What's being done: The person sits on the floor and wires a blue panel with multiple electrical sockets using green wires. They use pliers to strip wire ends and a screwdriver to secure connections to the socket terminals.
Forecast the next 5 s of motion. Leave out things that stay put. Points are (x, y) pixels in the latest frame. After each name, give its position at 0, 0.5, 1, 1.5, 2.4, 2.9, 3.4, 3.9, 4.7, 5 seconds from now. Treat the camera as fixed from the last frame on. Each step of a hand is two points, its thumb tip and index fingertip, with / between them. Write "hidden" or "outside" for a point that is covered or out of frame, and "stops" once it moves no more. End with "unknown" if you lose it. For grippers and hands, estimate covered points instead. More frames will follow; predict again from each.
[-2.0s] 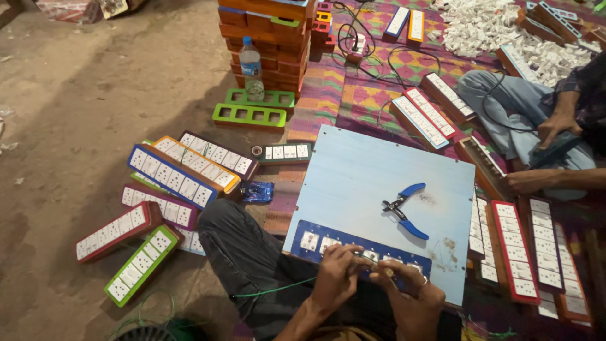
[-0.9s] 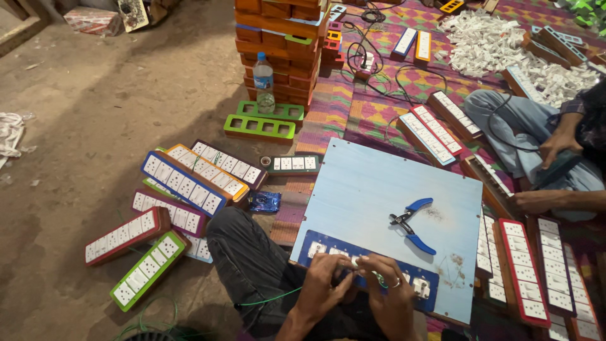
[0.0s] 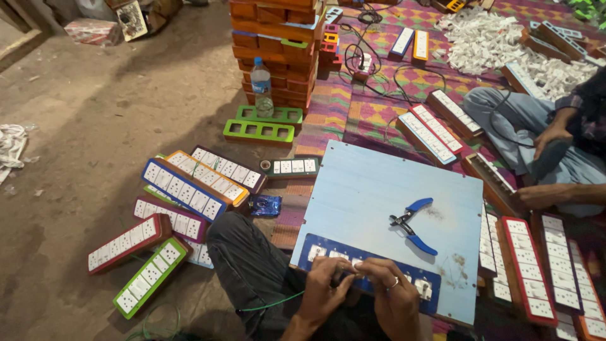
orange-handled screwdriver: hidden hidden hidden (374, 265) hidden hidden hidden hidden (392, 228) (364, 245)
green wire: (275, 303) (276, 301) (273, 299) (280, 291) (273, 302) (273, 312) (277, 308) (268, 306) stops
left hand: (352, 278)/(348, 269) (349, 276)/(344, 265) (336, 269)/(337, 268) (347, 271)/(350, 260) (352, 285)/(356, 272) (345, 291)/(355, 272) (348, 286)/(353, 273) (353, 277)/(347, 270) stops
right hand: (368, 273)/(362, 265) (354, 280)/(351, 266) (369, 275)/(360, 267) (378, 263)/(372, 260) (366, 285)/(362, 272) (362, 282)/(358, 262) (358, 288)/(359, 271) (354, 282)/(352, 264) (401, 231)/(412, 225) (362, 231)/(362, 220)

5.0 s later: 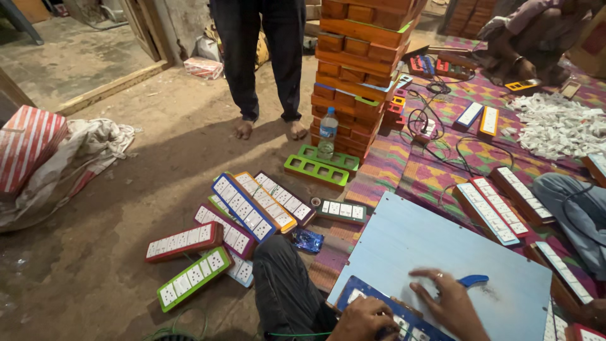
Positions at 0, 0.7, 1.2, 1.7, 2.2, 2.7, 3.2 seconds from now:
blue-handled pliers: (471, 281) (489, 318) outside (413, 335) (427, 335) outside (439, 301)
green wire: (303, 334) (311, 336) (313, 322) (318, 311) (313, 315) (310, 332) (303, 332)
left hand: (396, 332)/(393, 327) (396, 327)/(399, 321) (386, 315)/(388, 304) (394, 318)/(394, 307) (392, 320)/(391, 313) outside (390, 339)/(383, 320)
right hand: (411, 286)/(413, 275) (471, 325)/(496, 294) outside outside outside/(393, 334) outside/(394, 334) (418, 299)/(442, 282)

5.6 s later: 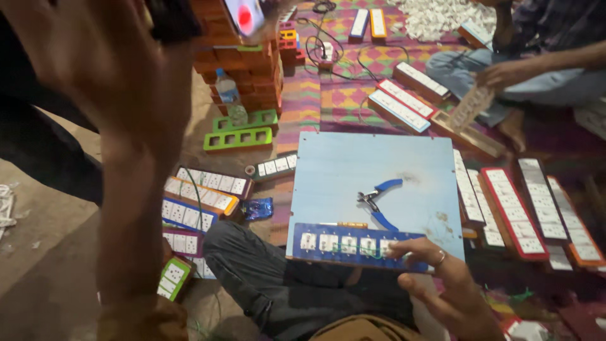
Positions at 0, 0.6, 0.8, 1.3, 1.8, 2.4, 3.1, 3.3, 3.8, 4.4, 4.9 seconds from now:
smartphone on head-strap mount: hidden (483, 209) (496, 215) (555, 228) (564, 224) (515, 193) (519, 193) (514, 193) (504, 193) (516, 197) (572, 244)
green wire: hidden (337, 293) (352, 294) (348, 297) (318, 291) (313, 291) (321, 295) (318, 295) (314, 294) (315, 293) (333, 287)
right hand: (401, 277)/(393, 250) (436, 275)/(431, 242) (463, 263)/(442, 245) (524, 263)/(509, 256) (553, 260)/(544, 257) (517, 205)/(514, 204) (513, 203)/(512, 199) (513, 205)/(511, 200) (514, 199)/(523, 201) (522, 209)/(522, 213) (584, 273)/(583, 276)

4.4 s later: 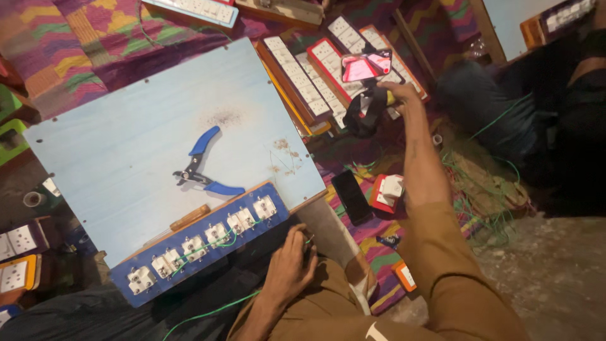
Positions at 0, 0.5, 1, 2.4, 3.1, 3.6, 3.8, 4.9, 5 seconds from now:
orange-handled screwdriver: (187, 219) (187, 219) (187, 219) (187, 219) (187, 219) (172, 208) (169, 199) (218, 218) (214, 215)
smartphone on head-strap mount: (366, 69) (419, 98) (463, 135) (362, 47) (357, 45) stops
green wire: (213, 312) (227, 296) (222, 295) (216, 288) (198, 295) (160, 338) outside outside outside
left hand: (315, 250)/(305, 235) (312, 243)/(305, 229) (312, 243)/(305, 226) (322, 233)/(313, 213) (279, 226)/(280, 229) (193, 242)/(188, 244) (202, 241)/(182, 248) (214, 231)/(187, 228) (202, 241)/(167, 244)
right hand: (376, 78)/(377, 81) (435, 117)/(435, 119) (470, 158)/(472, 145) (375, 64)/(382, 48) (365, 113)/(377, 106) (175, 204)/(183, 197) (172, 196)/(171, 189) (220, 218)/(212, 215) (229, 212)/(224, 202)

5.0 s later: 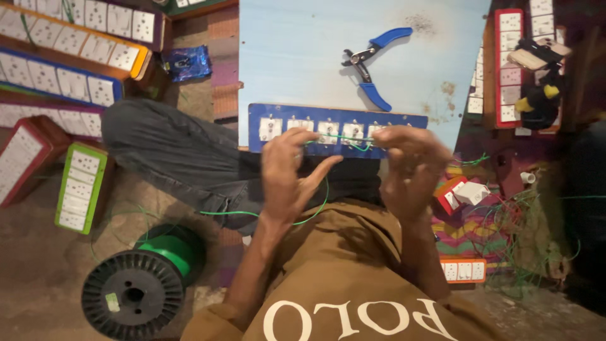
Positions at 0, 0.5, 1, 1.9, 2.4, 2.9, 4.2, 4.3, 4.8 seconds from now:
blue-handled pliers: (364, 63) (364, 63) (358, 66) (345, 165) (349, 161) (354, 154) (352, 76) stops
orange-handled screwdriver: (365, 141) (345, 120) (325, 101) (325, 101) (325, 101) (325, 101) (339, 128) (336, 140) (337, 146)
green wire: (237, 212) (213, 218) (228, 220) (234, 214) (242, 217) (238, 213) (211, 212) (215, 213) (222, 211)
left hand: (328, 157)/(305, 141) (293, 157)/(277, 145) (319, 145)/(319, 136) (318, 139)/(314, 131) (314, 140)/(310, 133) (326, 143)/(316, 132) (298, 141)/(283, 134) (302, 140)/(287, 137) (309, 136)/(292, 146)
right hand: (392, 147)/(404, 136) (341, 149)/(351, 134) (355, 83)/(364, 36) (339, 177)/(360, 133) (344, 179)/(365, 130) (349, 171)/(372, 134) (337, 121)/(341, 110) (325, 138)/(327, 130) (321, 138)/(324, 129)

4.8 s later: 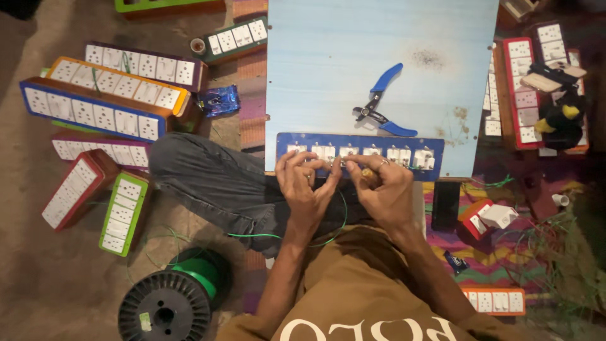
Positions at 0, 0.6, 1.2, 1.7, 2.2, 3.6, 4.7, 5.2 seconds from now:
orange-handled screwdriver: (365, 172) (352, 174) (349, 180) (347, 174) (356, 162) (347, 171) hidden hidden
green wire: (258, 235) (260, 234) (262, 232) (262, 232) (256, 231) (254, 231) (247, 231) (245, 230)
left hand: (336, 163)/(322, 173) (326, 166)/(321, 162) (326, 163)/(327, 153) (326, 161)/(326, 153) (339, 168)/(319, 158) (330, 168)/(320, 163) (317, 165)/(300, 158) (295, 179)/(300, 169)
right hand: (349, 165)/(350, 156) (338, 170)/(342, 158) (342, 168)/(348, 171) (342, 170)/(344, 159) (373, 165)/(386, 153) (335, 175)/(333, 155) (324, 176)/(317, 163) (327, 171)/(313, 170)

